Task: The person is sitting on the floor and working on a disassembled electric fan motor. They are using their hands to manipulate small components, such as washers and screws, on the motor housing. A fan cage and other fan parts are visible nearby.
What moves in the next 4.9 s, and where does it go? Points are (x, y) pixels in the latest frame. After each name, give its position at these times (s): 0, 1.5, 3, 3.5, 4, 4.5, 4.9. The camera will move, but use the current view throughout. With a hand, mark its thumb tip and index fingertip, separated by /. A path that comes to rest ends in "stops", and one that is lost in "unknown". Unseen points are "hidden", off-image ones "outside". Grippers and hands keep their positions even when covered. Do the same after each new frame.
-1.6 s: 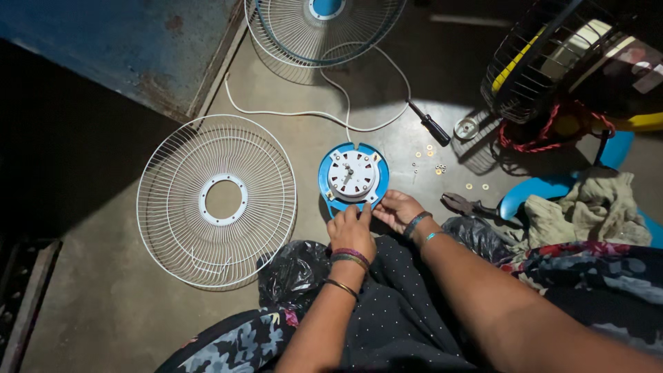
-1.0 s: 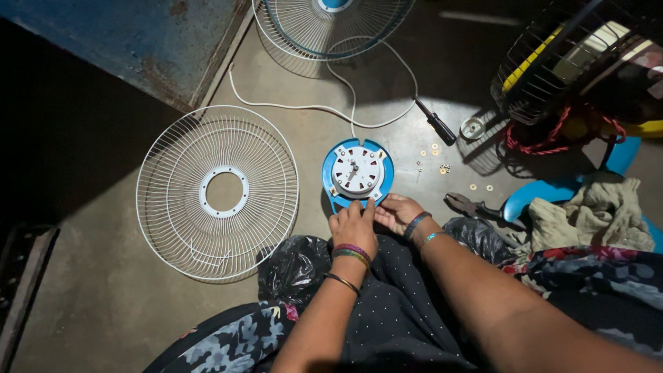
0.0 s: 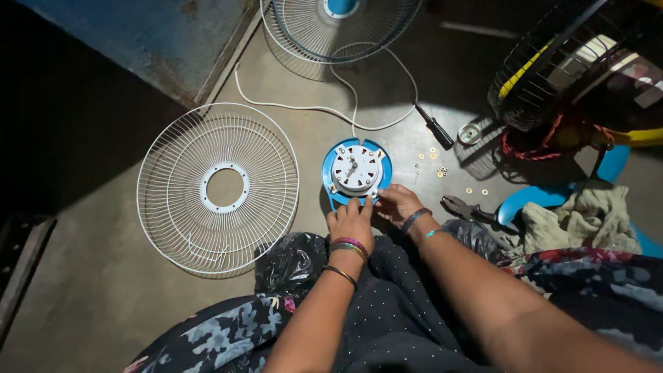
fan motor with blue housing: (356, 171) (360, 164) (372, 153) (367, 160) (375, 158) stops
small metal nut: hidden hidden hidden (392, 179) (387, 182) (382, 185) (379, 184)
left hand: (364, 224)/(369, 197) (361, 195)/(373, 192) (383, 184)/(391, 181) (380, 190)/(385, 186) (385, 191)/(389, 186) stops
right hand: (382, 188)/(382, 189) (405, 173)/(405, 167) (408, 173)/(410, 168) (394, 184)/(393, 178) (388, 185)/(390, 177) (384, 187)/(389, 182) (382, 188)/(384, 181)

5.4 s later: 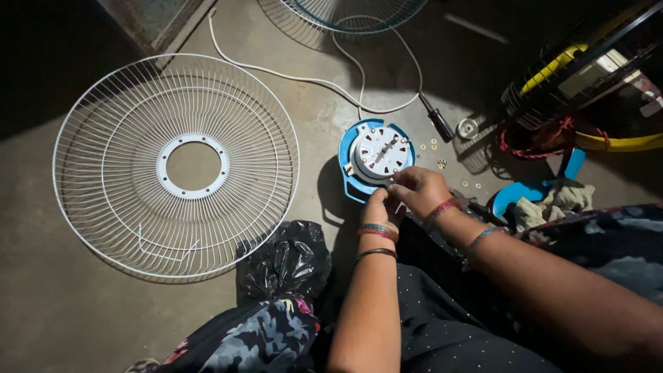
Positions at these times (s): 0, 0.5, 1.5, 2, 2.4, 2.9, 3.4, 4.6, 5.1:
right hand: (395, 190)/(398, 182) (396, 191)/(399, 184) (396, 191)/(401, 186) (395, 192)/(400, 183) (394, 193)/(399, 183) (395, 192)/(401, 186) (397, 193)/(403, 186) (405, 202)/(405, 202) (406, 204)/(402, 190)

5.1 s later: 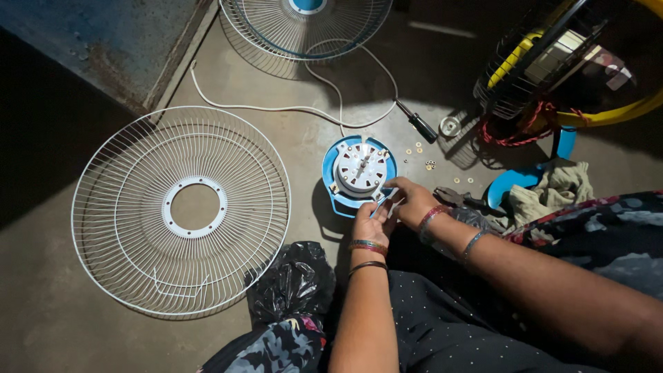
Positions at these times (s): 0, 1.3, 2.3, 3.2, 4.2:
right hand: (394, 210)/(388, 196) (394, 207)/(386, 194) (381, 202)/(379, 195) stops

